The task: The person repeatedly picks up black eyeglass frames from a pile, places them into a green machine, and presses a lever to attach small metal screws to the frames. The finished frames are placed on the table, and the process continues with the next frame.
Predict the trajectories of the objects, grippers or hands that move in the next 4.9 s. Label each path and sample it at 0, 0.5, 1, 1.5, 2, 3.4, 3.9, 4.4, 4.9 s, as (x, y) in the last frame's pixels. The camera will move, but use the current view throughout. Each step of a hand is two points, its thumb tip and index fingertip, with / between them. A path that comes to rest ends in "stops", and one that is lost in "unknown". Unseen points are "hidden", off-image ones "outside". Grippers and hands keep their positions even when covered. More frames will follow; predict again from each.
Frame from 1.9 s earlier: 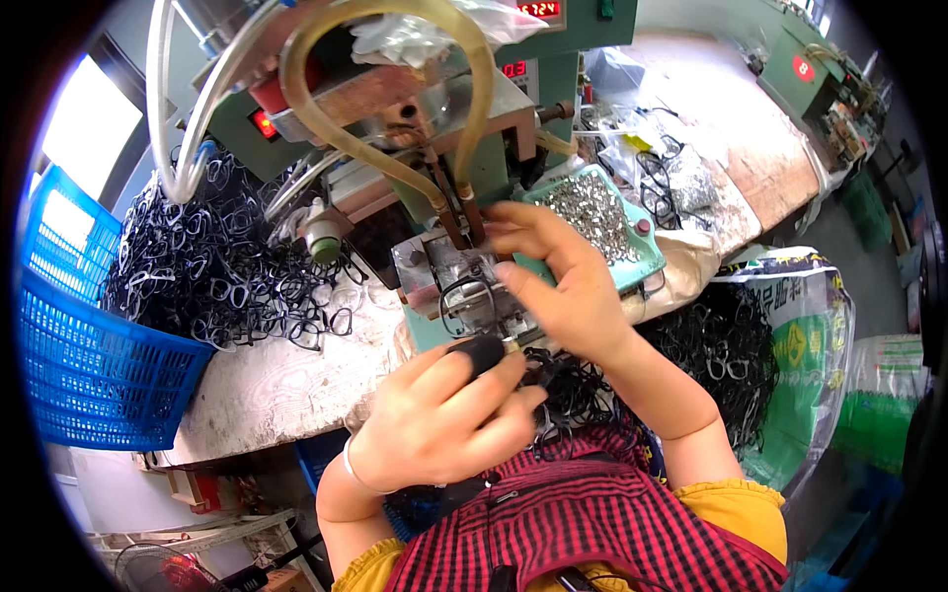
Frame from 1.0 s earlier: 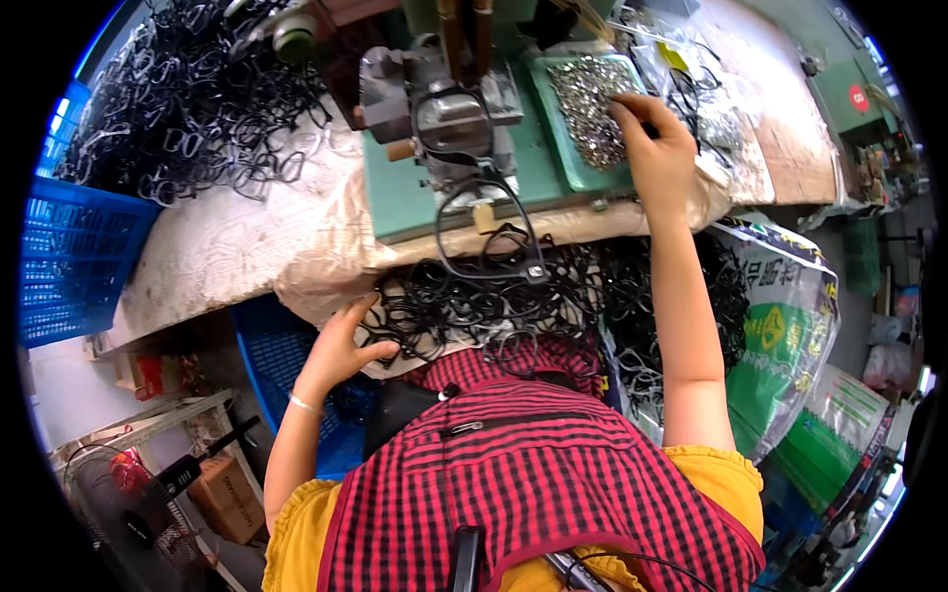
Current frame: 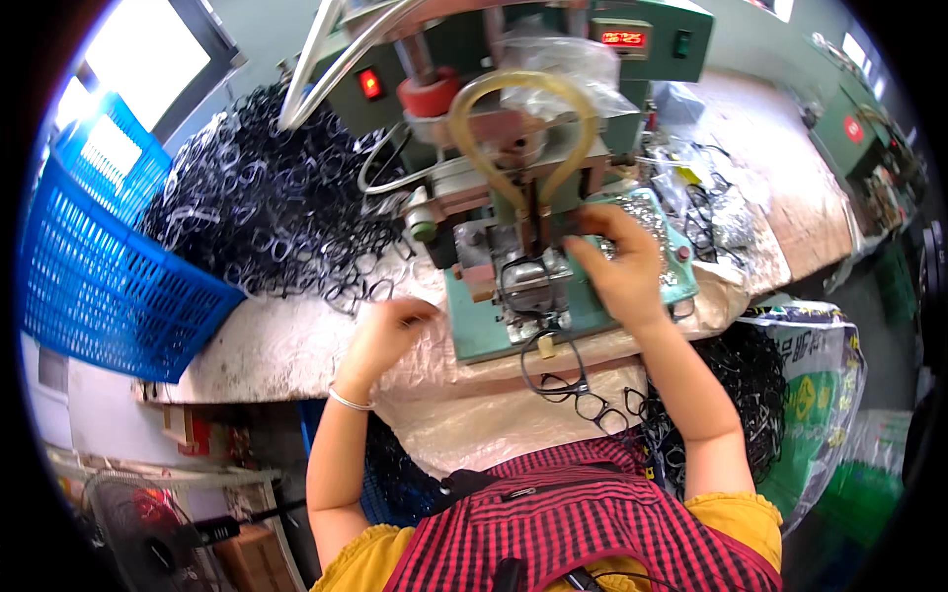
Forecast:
black eyeglass frame: hidden (355, 290) (533, 326) (574, 394) stops
clear eyeglass frame: hidden hidden hidden hidden hidden (332, 333) (502, 320) (544, 326) (542, 323)
left hand: (428, 330)/(434, 316) (332, 265)/(348, 255) (537, 295)/(560, 322) (443, 348)/(452, 333) outside (326, 331)/(343, 288) (498, 337)/(502, 329) (542, 341)/(555, 327) (456, 552)/(457, 565)
right hand: (572, 244)/(575, 215) (536, 247)/(549, 206) (629, 249)/(637, 235) (649, 250)/(650, 242) (621, 254)/(622, 246) (536, 252)/(561, 198) (581, 280)/(586, 231) (641, 248)/(647, 245) (645, 247)/(643, 239)

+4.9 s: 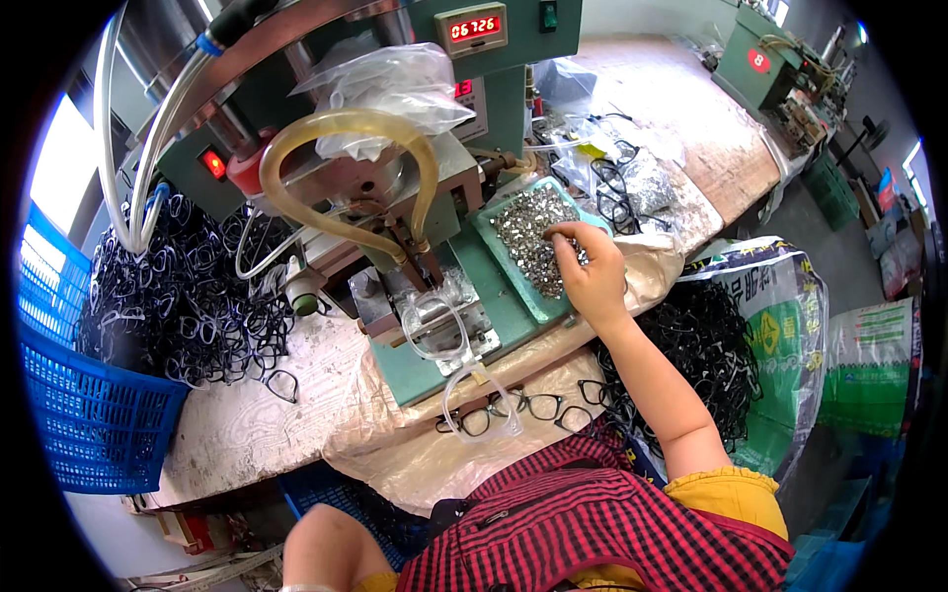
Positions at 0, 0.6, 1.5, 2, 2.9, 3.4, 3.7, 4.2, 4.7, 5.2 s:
black eyeglass frame: hidden hidden (246, 355) (464, 360) (462, 358) (462, 358) (462, 358) (462, 358) hidden hidden
tangled clump of black eyeglass frames: hidden hidden hidden (247, 289) (250, 300) (271, 341) (252, 350) stops
black eyeglass frame: hidden hidden hidden hidden hidden hidden (286, 387) (393, 459) (458, 358) (459, 363)
left hand: outside (227, 565)/(196, 565) (254, 353)/(255, 311) (471, 371)/(479, 357) (291, 319)/(269, 297) (307, 375)/(299, 359) (276, 371)/(286, 363) (352, 383)/(379, 389) (465, 328)/(479, 346) (348, 400)/(348, 399)
right hand: (559, 241)/(556, 233) (572, 253)/(573, 244) (438, 280)/(453, 220) (548, 252)/(551, 235) (520, 224)/(519, 212) (551, 273)/(548, 262) (455, 266)/(461, 227) (458, 300)/(451, 234) (530, 238)/(535, 232) (595, 233)/(595, 226)

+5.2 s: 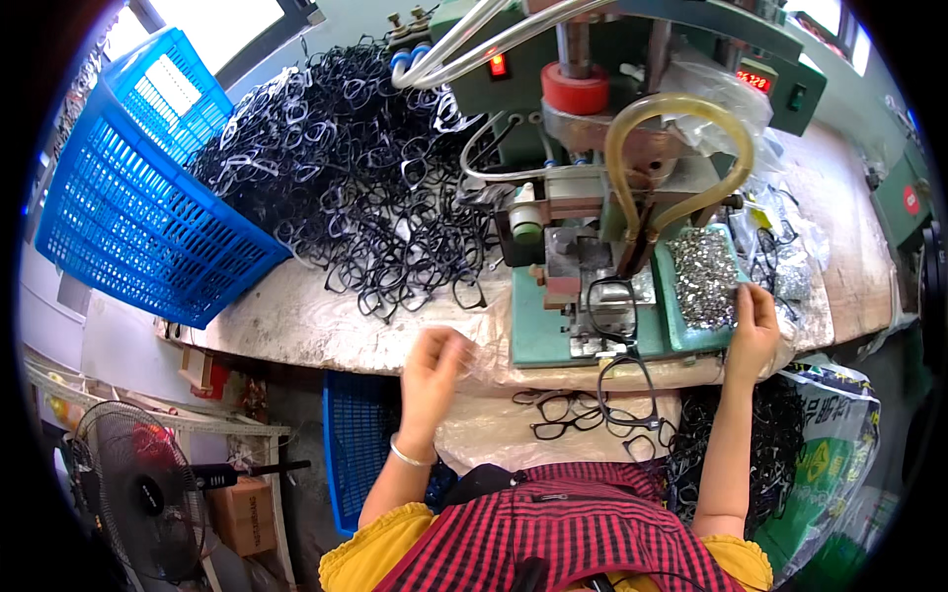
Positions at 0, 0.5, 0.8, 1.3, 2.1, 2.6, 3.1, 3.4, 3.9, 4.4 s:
black eyeglass frame: hidden hidden hidden hidden hidden (447, 340) (600, 350) (606, 353) (594, 351) (598, 340)
black eyeglass frame: hidden hidden hidden hidden hidden (467, 321) (588, 293) (585, 303) (561, 307) (560, 310)
left hand: (460, 341)/(460, 340) (417, 290)/(435, 278) (395, 290)/(403, 279) (381, 225)/(399, 237) (460, 255)/(444, 263) (447, 296)/(466, 298) (620, 391)/(608, 352) (624, 390)/(614, 356) (598, 366)/(606, 352) (601, 358)/(608, 344)
right hand: (737, 291)/(739, 284) (712, 283)/(714, 273) (680, 297)/(677, 282) (618, 270)/(644, 218) (699, 296)/(705, 286) (708, 283)/(708, 273) (717, 277)/(716, 268) (722, 282)/(722, 274) (702, 308)/(703, 298) (725, 271)/(724, 264)

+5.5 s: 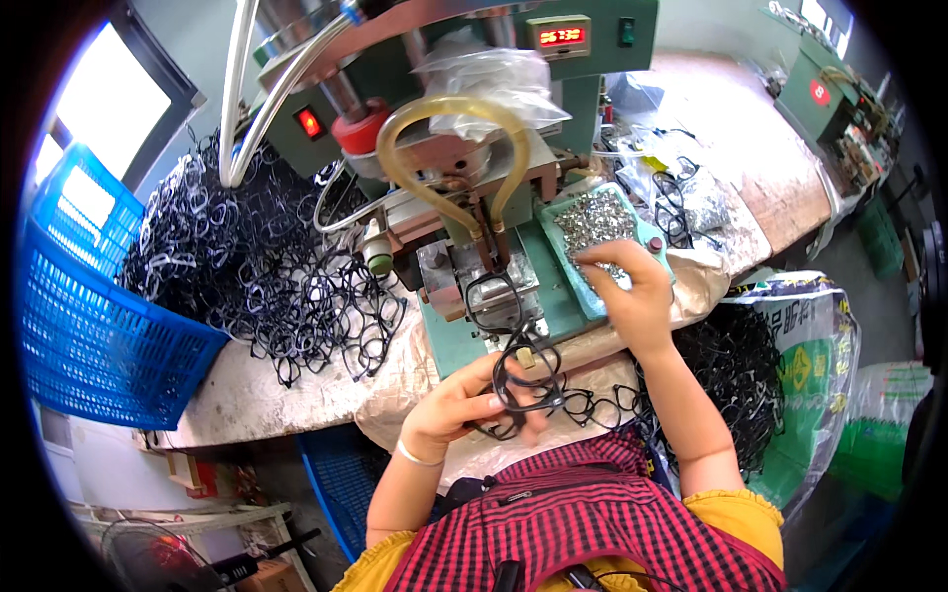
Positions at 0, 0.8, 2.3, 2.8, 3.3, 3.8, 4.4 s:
black eyeglass frame: (511, 397) (437, 401) (515, 340) (515, 340) (515, 340) hidden hidden
black eyeglass frame: hidden hidden hidden (374, 328) (330, 286) (514, 342) (526, 398)
left hand: (497, 399)/(527, 393) (475, 417)/(478, 403) (326, 332)/(325, 334) (359, 330)/(365, 323) (331, 293)/(335, 269) (514, 353)/(524, 340) (325, 373)/(321, 364)
right hand: (589, 270)/(586, 259) (511, 269)/(520, 217) (643, 269)/(644, 261) (514, 257)/(526, 218) (503, 276)/(510, 221) (607, 250)/(608, 240) (639, 240)/(636, 231)

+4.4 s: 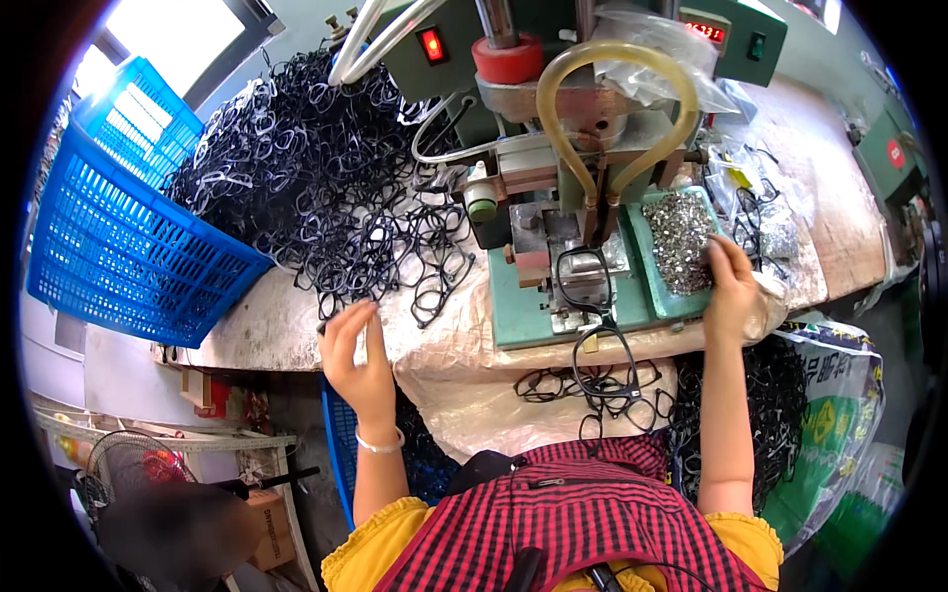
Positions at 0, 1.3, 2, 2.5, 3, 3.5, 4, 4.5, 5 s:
black eyeglass frame: hidden (393, 229) (389, 206) (467, 271) (597, 314) (510, 407) stops
black eyeglass frame: hidden hidden hidden hidden (432, 292) (432, 292) (417, 267) (428, 278) (440, 250)
left hand: (374, 319)/(372, 309) (411, 235)/(418, 204) (426, 213)/(428, 193) (530, 282)/(532, 267) (595, 332)/(609, 316) (369, 296)/(369, 282) (403, 264)/(409, 252) (408, 272)/(420, 268) (469, 248)/(469, 237)
right hand: (714, 248)/(712, 238) (596, 232)/(613, 194) (587, 235)/(613, 192) (609, 249)/(615, 190) (658, 253)/(660, 239) (726, 225)/(714, 218) (728, 286)/(728, 277) (608, 235)/(620, 206) (604, 263)/(614, 207)

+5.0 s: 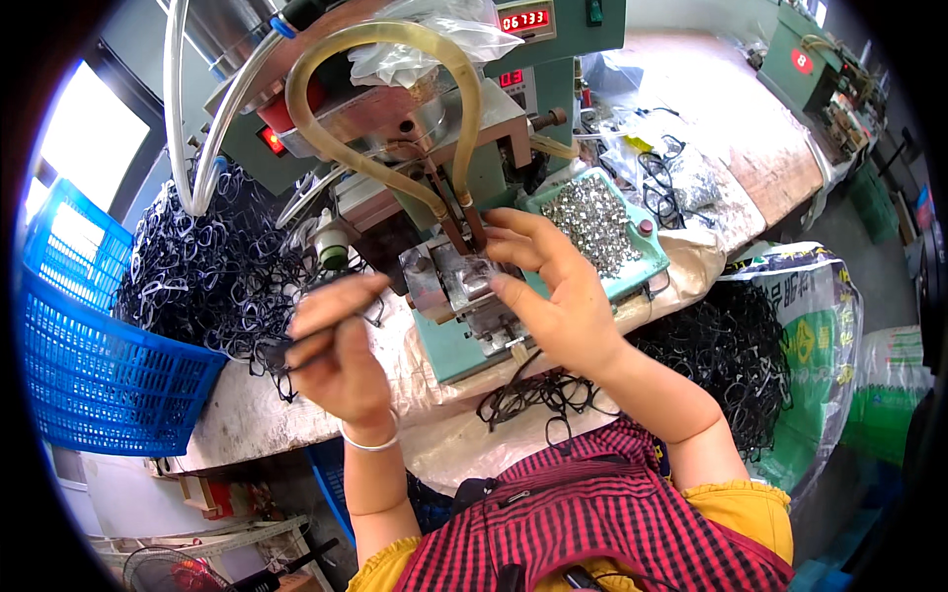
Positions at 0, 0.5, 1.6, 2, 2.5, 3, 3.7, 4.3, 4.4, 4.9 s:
black eyeglass frame: (326, 326) (505, 340) (504, 343) (504, 343) (504, 343) hidden hidden hidden hidden hidden
black eyeglass frame: hidden hidden (362, 338) (368, 347) (339, 298) (504, 338) stops
black eyeglass frame: hidden hidden hidden hidden hidden hidden hidden (301, 289) (308, 300) (358, 325)
left hand: (354, 315)/(354, 303) (505, 348)/(512, 336) (349, 334)/(349, 331) (358, 337)/(362, 331) (359, 304)/(358, 290) (509, 357)/(515, 342) (392, 338)/(382, 323) (295, 292)/(290, 283) (302, 296)/(293, 301) (320, 328)/(328, 320)
right hand: (499, 283)/(496, 226) (581, 243)/(584, 233) (640, 266)/(640, 256) (500, 253)/(505, 221) (487, 276)/(487, 221) (602, 236)/(603, 228) (592, 223)/(591, 214) (561, 256)/(558, 241) (517, 242)/(515, 224) (478, 261)/(489, 212)

